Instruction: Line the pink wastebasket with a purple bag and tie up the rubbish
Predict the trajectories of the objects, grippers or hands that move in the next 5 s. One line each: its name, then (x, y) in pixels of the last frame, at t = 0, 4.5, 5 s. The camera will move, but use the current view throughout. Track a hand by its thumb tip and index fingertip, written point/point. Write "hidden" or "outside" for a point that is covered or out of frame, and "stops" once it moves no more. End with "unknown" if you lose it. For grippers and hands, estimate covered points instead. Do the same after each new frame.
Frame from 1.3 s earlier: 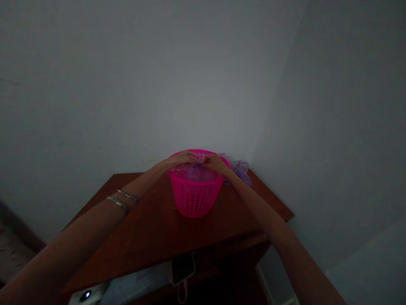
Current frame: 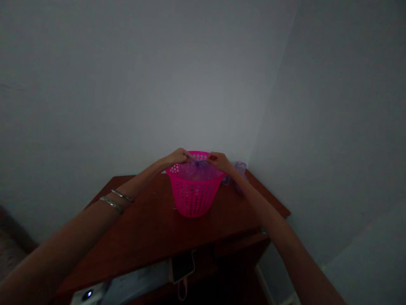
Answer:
purple bag with rubbish: (198, 170) (195, 182) (195, 183)
right hand: (206, 160)/(209, 162) (224, 192)/(226, 197) (223, 195)/(225, 198)

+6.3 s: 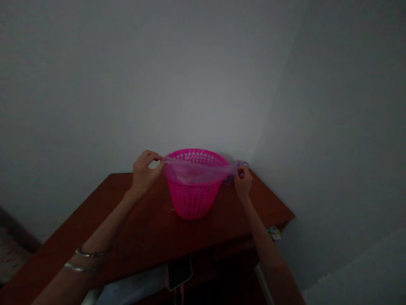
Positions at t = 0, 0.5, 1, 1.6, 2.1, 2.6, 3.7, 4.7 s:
purple bag with rubbish: (197, 173) (193, 163) (193, 167) (198, 128) (204, 68) (197, 221) (202, 198) (204, 220)
left hand: (164, 159)/(161, 162) (159, 131)/(152, 134) (174, 141)/(163, 142) (148, 72)/(129, 69) unknown
right hand: (235, 168)/(237, 172) (235, 151)/(235, 157) (235, 153)/(233, 154) (270, 91)/(268, 97) outside/(349, 15) unknown

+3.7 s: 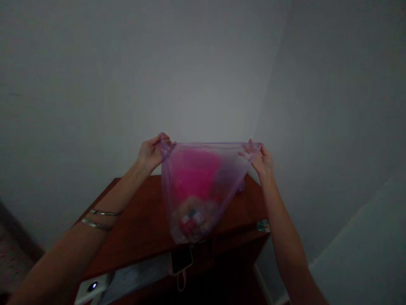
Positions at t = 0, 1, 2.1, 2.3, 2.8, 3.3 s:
purple bag with rubbish: (200, 191) (202, 207) (203, 210) (201, 211) (199, 216) (208, 213)
left hand: (164, 136)/(162, 136) (208, 159)/(208, 157) (207, 169)/(209, 169) (204, 169)/(203, 170) (167, 190)/(166, 190) (173, 196)/(175, 195)
right hand: (259, 143)/(258, 147) (211, 156)/(209, 162) (215, 172)/(209, 172) (213, 175)/(208, 175) unknown

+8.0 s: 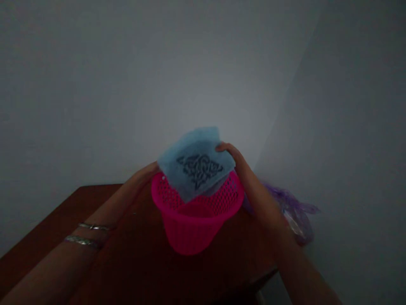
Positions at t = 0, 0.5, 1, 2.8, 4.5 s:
empty purple bag: hidden (250, 193) (247, 185) (300, 19) (197, 176)
blue patterned cloth: (196, 164) (199, 172) (201, 181) hidden hidden

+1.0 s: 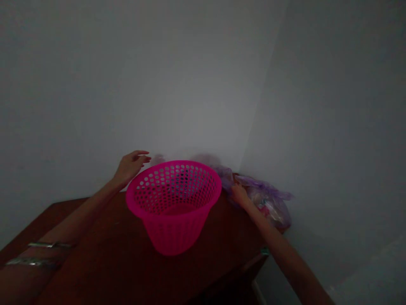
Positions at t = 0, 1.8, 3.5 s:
empty purple bag: (227, 182) (182, 43) (176, 179)
left hand: (149, 157)/(150, 155) outside (140, 159)/(141, 164)
right hand: (234, 193)/(232, 194) (260, 50)/(231, 98) (207, 158)/(209, 169)

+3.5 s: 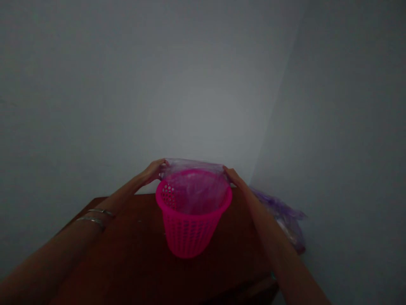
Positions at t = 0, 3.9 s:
empty purple bag: (195, 181) (189, 211)
left hand: (169, 163)/(168, 167) (142, 237)/(136, 222)
right hand: (222, 166)/(223, 176) (223, 235)/(227, 217)

